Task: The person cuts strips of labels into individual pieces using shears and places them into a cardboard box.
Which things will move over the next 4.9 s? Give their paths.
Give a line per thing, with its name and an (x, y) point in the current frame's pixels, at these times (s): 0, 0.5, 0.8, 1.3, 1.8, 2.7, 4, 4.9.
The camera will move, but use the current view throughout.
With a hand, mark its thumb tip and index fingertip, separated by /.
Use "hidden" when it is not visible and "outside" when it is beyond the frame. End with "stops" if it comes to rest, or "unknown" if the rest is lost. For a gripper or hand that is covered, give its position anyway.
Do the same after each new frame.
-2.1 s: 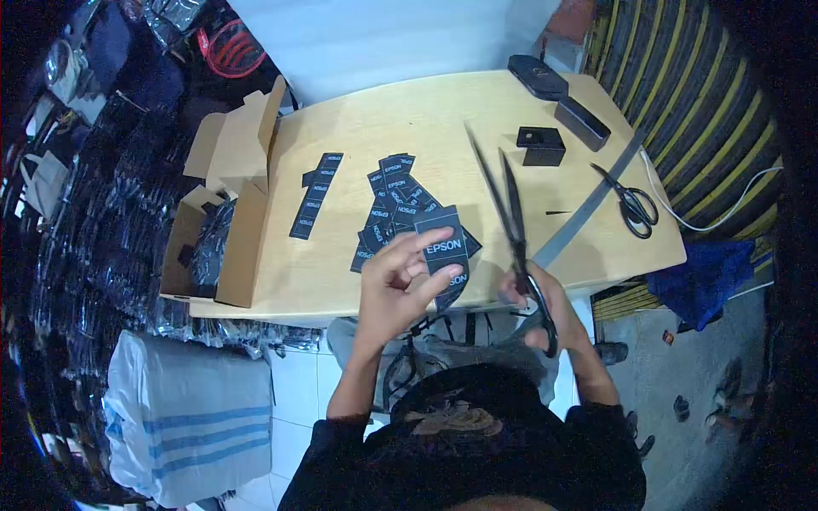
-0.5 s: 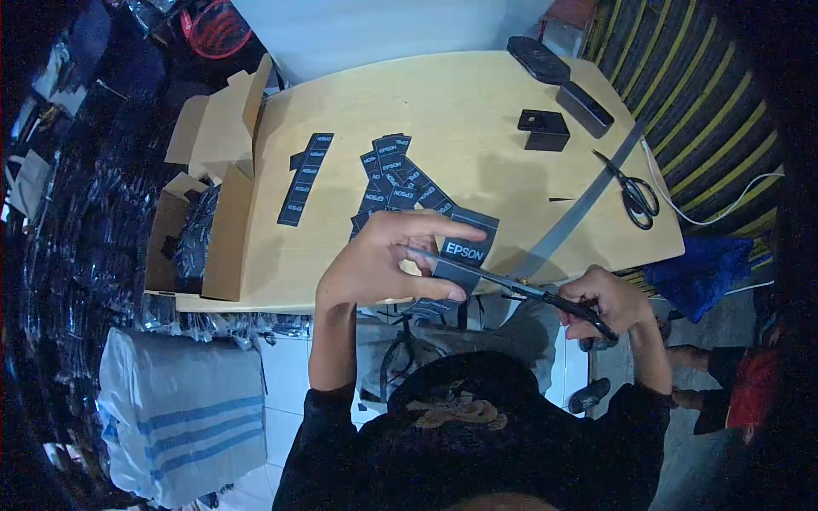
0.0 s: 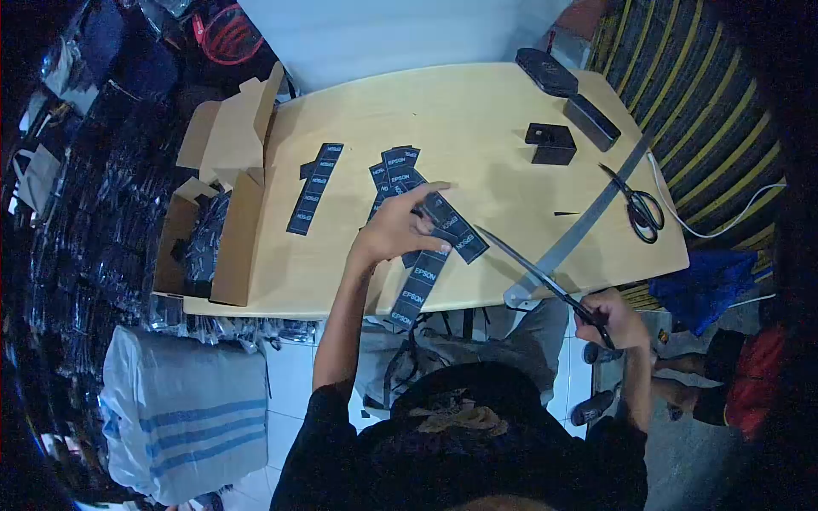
large black shears: (547, 282) (491, 246) (469, 222) (461, 192) (478, 185) (533, 305) (520, 300) (531, 289)
black EPSON label strip: (419, 281) (409, 279) (421, 280) (452, 259) (458, 249) (432, 293) (435, 294) (400, 265)
left hand: (447, 251)/(447, 193) (421, 248)/(406, 193) (433, 248)/(406, 181) (435, 218)/(401, 167) (469, 253)/(470, 215) (449, 290)/(459, 232) (453, 295)/(468, 229) (426, 248)/(423, 193)
right hand: (573, 342)/(585, 331) (506, 308)/(509, 295) (469, 288)/(476, 270) (456, 237)/(464, 242) (476, 251)/(482, 253) (577, 386)/(558, 337) (550, 358)/(558, 337) (549, 350)/(564, 343)

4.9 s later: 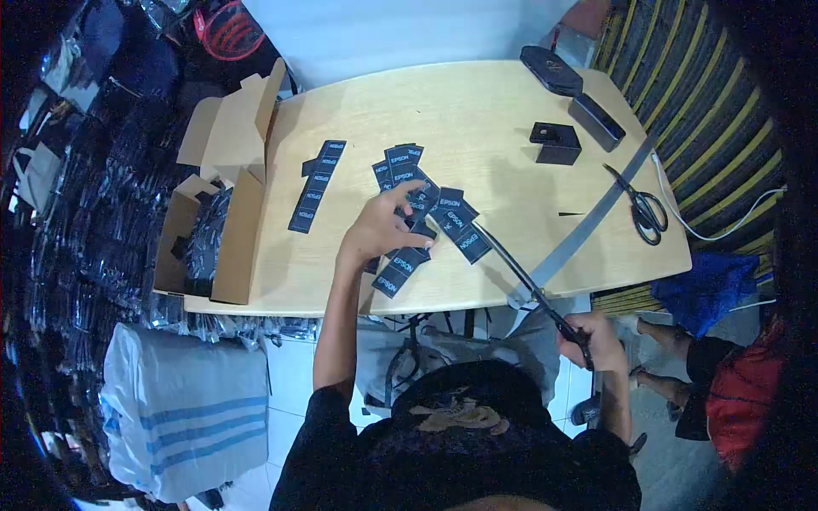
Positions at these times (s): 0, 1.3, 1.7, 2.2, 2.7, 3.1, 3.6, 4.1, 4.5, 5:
large black shears: (534, 290) (535, 309) (527, 312) (524, 309) (524, 308) (525, 309) (520, 305) (535, 287) (468, 240) (474, 200)
black EPSON label strip: (403, 264) (440, 273) (453, 295) (454, 295) (454, 295) (452, 294) (451, 292) (426, 267) (436, 272) (451, 250)
left hand: (429, 248)/(427, 193) (440, 282)/(437, 232) (450, 311)/(462, 259) (456, 313)/(468, 258) (454, 310)/(471, 259) (453, 311)/(469, 258) (455, 306)/(469, 254) (435, 260)/(434, 203) (437, 261)/(418, 201) (455, 272)/(454, 242)
right hand: (552, 352)/(567, 345) (575, 388)/(559, 342) (571, 387)/(557, 342) (566, 378)/(561, 341) (566, 377)/(563, 340) (562, 368)/(564, 341) (551, 356)/(566, 341) (551, 339)/(561, 331) (470, 292)/(476, 286) (469, 279)/(479, 279)

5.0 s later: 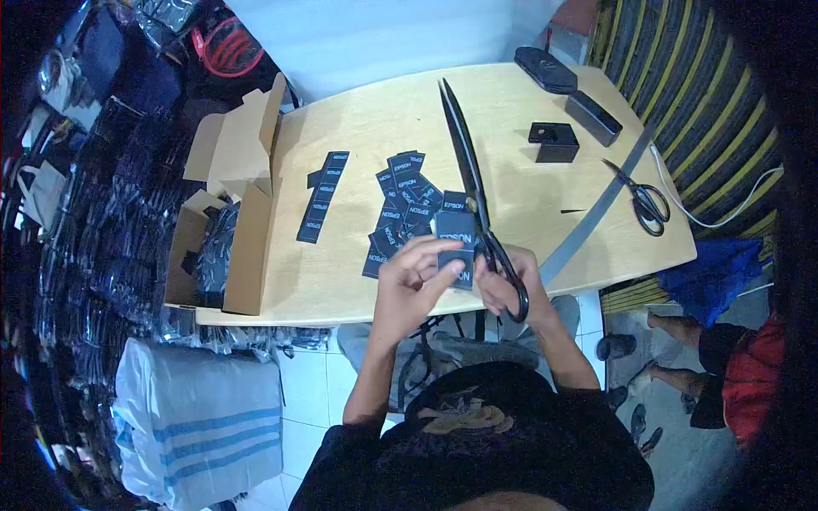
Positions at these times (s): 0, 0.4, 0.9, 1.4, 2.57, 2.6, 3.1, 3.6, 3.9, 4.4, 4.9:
large black shears: (474, 202) (528, 296) (520, 308) (517, 308) (516, 304) (516, 304) (515, 298) (528, 288) (527, 289) (489, 256) (429, 191)
black EPSON label strip: (455, 252) (431, 246) (452, 280) (455, 285) (450, 284) (449, 284) (446, 288) hidden hidden hidden hidden
left hand: (460, 273)/(457, 244) (432, 269)/(424, 223) (451, 309)/(456, 258) (452, 317)/(458, 264) (448, 308)/(455, 252) (447, 308)/(454, 251) (447, 305)/(452, 246) (392, 245)/(387, 226) (411, 253)/(395, 208) (430, 245)/(427, 220) (420, 249)/(416, 231)
right hand: (474, 279)/(484, 279) (560, 366)/(548, 322) (569, 379)/(553, 339) (566, 377)/(555, 338) (554, 361)/(559, 339) (553, 361)/(559, 339) (547, 352)/(562, 334) (557, 350)/(572, 332) (555, 351)/(571, 333) (503, 320)/(523, 308) (425, 229)/(450, 223)

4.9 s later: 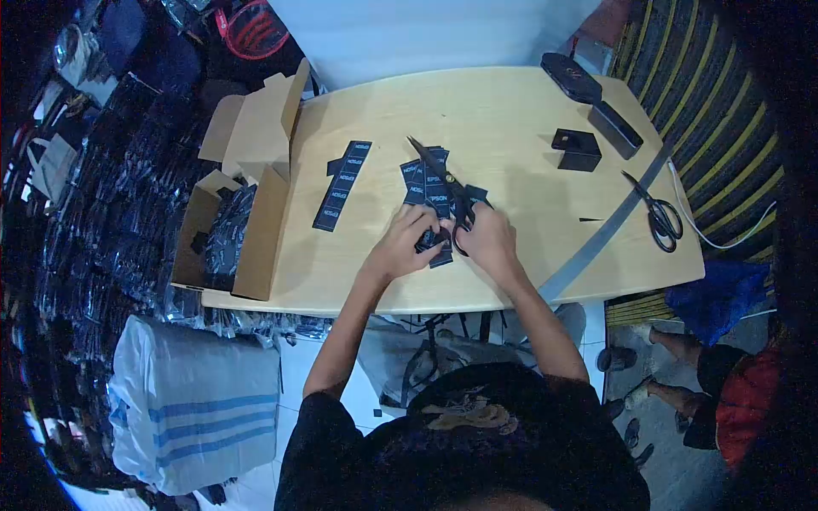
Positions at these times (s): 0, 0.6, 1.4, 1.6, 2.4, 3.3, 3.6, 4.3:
large black shears: (454, 188) (451, 172) (450, 174) (446, 174) (445, 165) stops
bunch of cut black EPSON labels: (433, 240) (434, 240) (444, 253) (457, 267) (462, 265) (219, 224) hidden hidden
single black EPSON label: hidden hidden hidden hidden hidden (419, 276) (419, 276) (400, 274)
black EPSON label strip: hidden hidden hidden hidden (432, 239) (432, 239) (432, 239) (411, 249)
left hand: (440, 246)/(437, 227) (426, 246)/(435, 217) (448, 235)/(439, 232) (479, 283)/(459, 240) (467, 269)/(462, 259) (219, 214)/(210, 210) (396, 268)/(377, 234) (414, 286)/(408, 267)
right hand: (447, 226)/(472, 222) (446, 212)/(469, 211) (446, 213)/(469, 210) (446, 212)/(471, 209) (443, 198)/(465, 191) stops

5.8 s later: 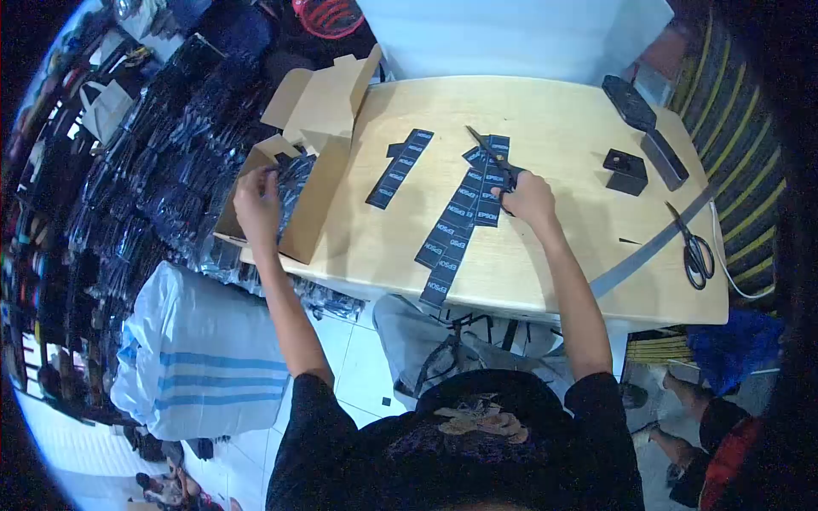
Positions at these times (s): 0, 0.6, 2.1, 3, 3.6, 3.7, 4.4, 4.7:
large black shears: (497, 161) (500, 164) (503, 195) (551, 363) (527, 375) (525, 371) (521, 364) (520, 362)
black EPSON label strip: (399, 169) (401, 163) (479, 257) (490, 268) (498, 273) stops
left hand: (277, 176)/(268, 170) (389, 184)/(380, 178) (468, 309)/(455, 308) (501, 315)/(500, 318) (513, 321)/(513, 317) stops
right hand: (495, 194)/(516, 192) (497, 192)/(518, 190) (485, 233)/(497, 230) (534, 409)/(554, 412) (520, 427)/(529, 414) (517, 423)/(526, 411) (512, 413)/(520, 408) (509, 410)/(516, 407)

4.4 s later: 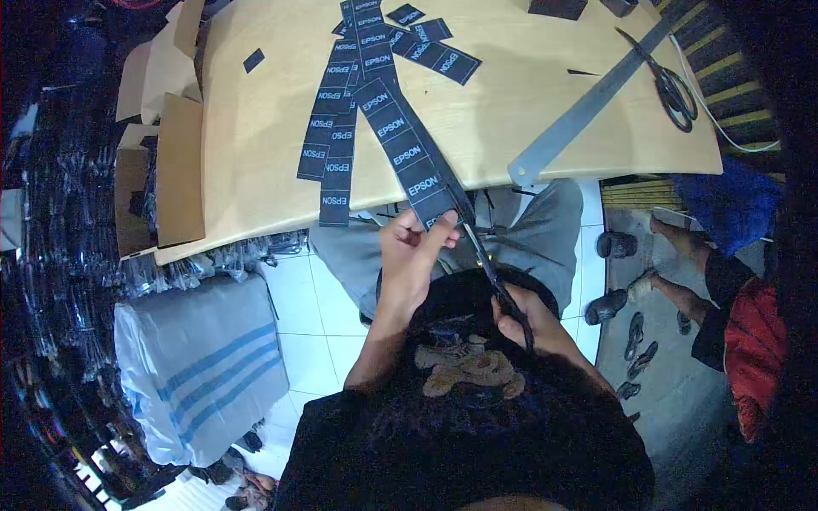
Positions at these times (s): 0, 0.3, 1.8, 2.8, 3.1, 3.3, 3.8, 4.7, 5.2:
large black shears: (483, 259) (480, 257) (471, 242) (474, 240) (473, 240) (476, 240) (479, 241) (483, 244) (480, 237)
black EPSON label strip: (408, 155) (408, 153) (414, 152) (428, 158) (430, 158) (435, 165) (434, 165) (441, 188) (444, 192)
left hand: (451, 219)/(449, 212) (452, 217)/(447, 209) (445, 201)/(451, 200) (458, 211)/(461, 216) (458, 213)/(462, 218) (461, 223)/(465, 223) (454, 210)/(458, 215) (449, 190)/(454, 194) (456, 195)/(460, 204)
right hand: (492, 326)/(500, 315) (487, 324)/(495, 316) (474, 312)/(484, 306) (470, 303)/(474, 297) (468, 297)/(474, 295) (466, 297)/(474, 293) (469, 293)/(476, 292) (474, 302)/(477, 298) (475, 303)/(479, 298)

